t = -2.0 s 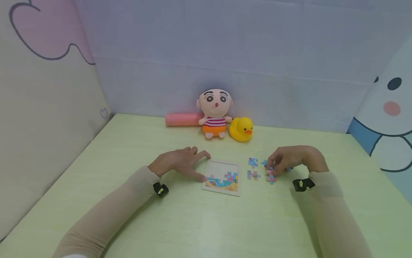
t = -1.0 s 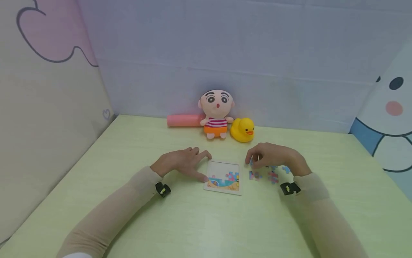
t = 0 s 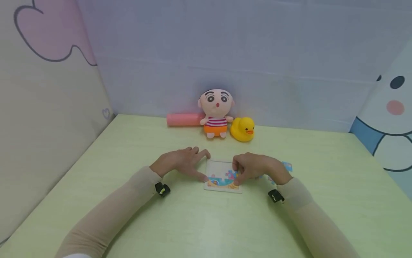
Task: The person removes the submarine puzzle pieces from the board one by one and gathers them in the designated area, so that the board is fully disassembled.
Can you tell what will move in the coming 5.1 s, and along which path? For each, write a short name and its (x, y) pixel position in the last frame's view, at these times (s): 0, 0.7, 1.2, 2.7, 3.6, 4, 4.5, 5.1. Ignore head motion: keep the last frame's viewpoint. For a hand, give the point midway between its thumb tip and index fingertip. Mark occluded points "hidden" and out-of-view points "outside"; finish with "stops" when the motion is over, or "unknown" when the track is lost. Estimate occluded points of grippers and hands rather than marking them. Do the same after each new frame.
blue, pink and yellow puzzle piece: (231, 175) (240, 171) (263, 167) (290, 180) stops
right hand: (234, 177) (244, 169) (266, 165) (293, 174) (251, 173) (229, 177) (216, 183) (215, 179)

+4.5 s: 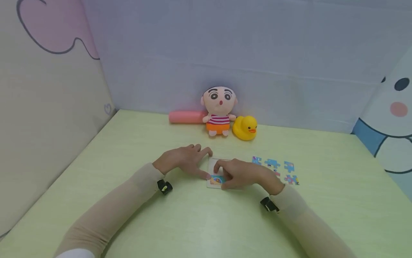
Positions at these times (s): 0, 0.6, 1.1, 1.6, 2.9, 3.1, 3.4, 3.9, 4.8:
orange and blue corner puzzle piece: (216, 179) (216, 179) (228, 177) (253, 181) (257, 189) stops
right hand: (218, 181) (217, 178) (228, 173) (254, 175) (246, 177) (239, 177) (230, 177) stops

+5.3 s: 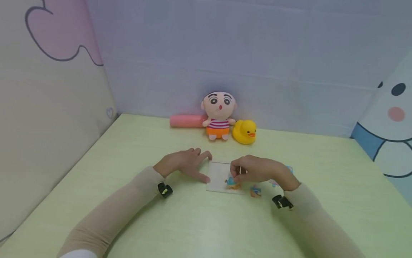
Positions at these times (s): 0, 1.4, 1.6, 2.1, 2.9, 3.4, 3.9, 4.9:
blue edge puzzle piece: (232, 182) (274, 193) stops
yellow-orange corner puzzle piece: (237, 187) (237, 187) (237, 187) (237, 187) (237, 187) (236, 183) (240, 179) (286, 187)
right hand: (234, 180) (276, 191) (277, 190) (267, 187) (237, 185) (235, 183) (241, 175) (285, 180)

